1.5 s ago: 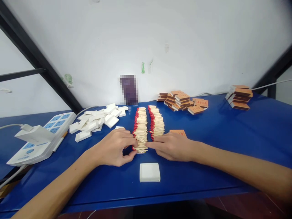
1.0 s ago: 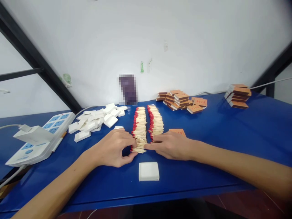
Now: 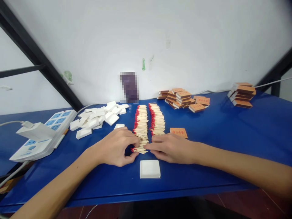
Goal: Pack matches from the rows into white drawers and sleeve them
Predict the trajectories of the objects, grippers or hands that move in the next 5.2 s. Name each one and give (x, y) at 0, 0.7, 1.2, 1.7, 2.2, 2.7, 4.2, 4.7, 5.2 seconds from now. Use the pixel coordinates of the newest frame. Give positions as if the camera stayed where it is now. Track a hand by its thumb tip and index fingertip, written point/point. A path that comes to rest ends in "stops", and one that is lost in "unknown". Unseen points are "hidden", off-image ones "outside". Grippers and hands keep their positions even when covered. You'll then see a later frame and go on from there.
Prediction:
small bunch of red-tipped matches: hidden hidden hidden (138, 155) (142, 154) (142, 155) (144, 157) stops
left hand: (136, 152)/(136, 152) (139, 151)/(138, 151) (136, 149)/(130, 151) (137, 147)/(127, 150) (139, 154)/(125, 149) (137, 155)/(125, 147) (138, 146)/(125, 145) stops

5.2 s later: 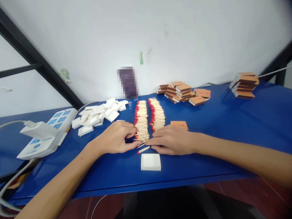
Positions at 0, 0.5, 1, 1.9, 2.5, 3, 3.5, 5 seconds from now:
right hand: (153, 147)/(147, 146) (154, 146)/(146, 145) (154, 146)/(146, 146) (155, 149)/(146, 150) (154, 146)/(144, 144) (154, 145)/(146, 145) (154, 145)/(145, 144) (155, 151)/(144, 152)

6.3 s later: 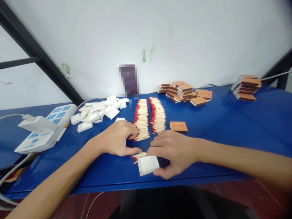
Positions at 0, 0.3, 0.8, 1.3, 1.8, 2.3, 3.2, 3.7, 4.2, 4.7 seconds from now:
white matchbox drawer: (149, 165) (151, 165) (145, 176) (146, 173) (148, 177) (147, 168) (162, 160) (163, 166) (164, 167) (165, 168)
left hand: (142, 151)/(129, 142) (142, 143)/(129, 140) (139, 135)/(126, 137) (137, 134)/(126, 137) (139, 145)/(126, 140) (142, 150)/(126, 140) (139, 139)/(127, 138) (134, 162)/(120, 143) (134, 163)/(134, 159) (137, 157)/(139, 154)
right hand: (155, 172)/(155, 158) (157, 170)/(156, 158) (153, 182)/(146, 163) (155, 178)/(150, 164) (156, 172)/(148, 163) (155, 172)/(147, 160) (165, 169)/(148, 154) (164, 173)/(144, 163) stops

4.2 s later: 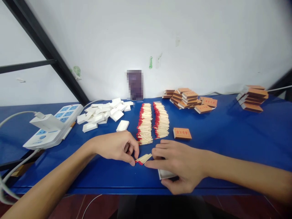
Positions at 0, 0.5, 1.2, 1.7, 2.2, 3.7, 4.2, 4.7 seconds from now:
white matchbox drawer: (167, 173) (167, 174) (166, 166) (168, 168) (168, 165) stops
left hand: (136, 166)/(136, 162) (140, 161)/(142, 158) (145, 170)/(138, 159) (140, 154)/(136, 153) (139, 142)/(131, 143) (140, 138)/(128, 138) (140, 146)/(128, 138) (140, 146)/(129, 138)
right hand: (164, 181)/(148, 169) (164, 179)/(148, 169) (160, 172)/(146, 160) (164, 176)/(147, 161) (162, 161)/(153, 147) (163, 172)/(151, 154) (164, 171)/(151, 157) (163, 166)/(153, 156)

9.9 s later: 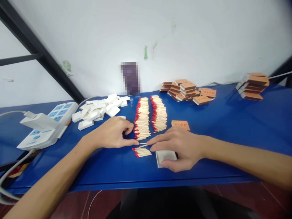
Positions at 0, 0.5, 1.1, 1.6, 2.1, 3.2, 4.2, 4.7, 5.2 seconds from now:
left hand: (139, 143)/(125, 137) (138, 143)/(124, 135) (134, 150)/(123, 134) (135, 150)/(124, 134) (135, 150)/(124, 135) (140, 159)/(134, 147) (138, 153)/(135, 152) stops

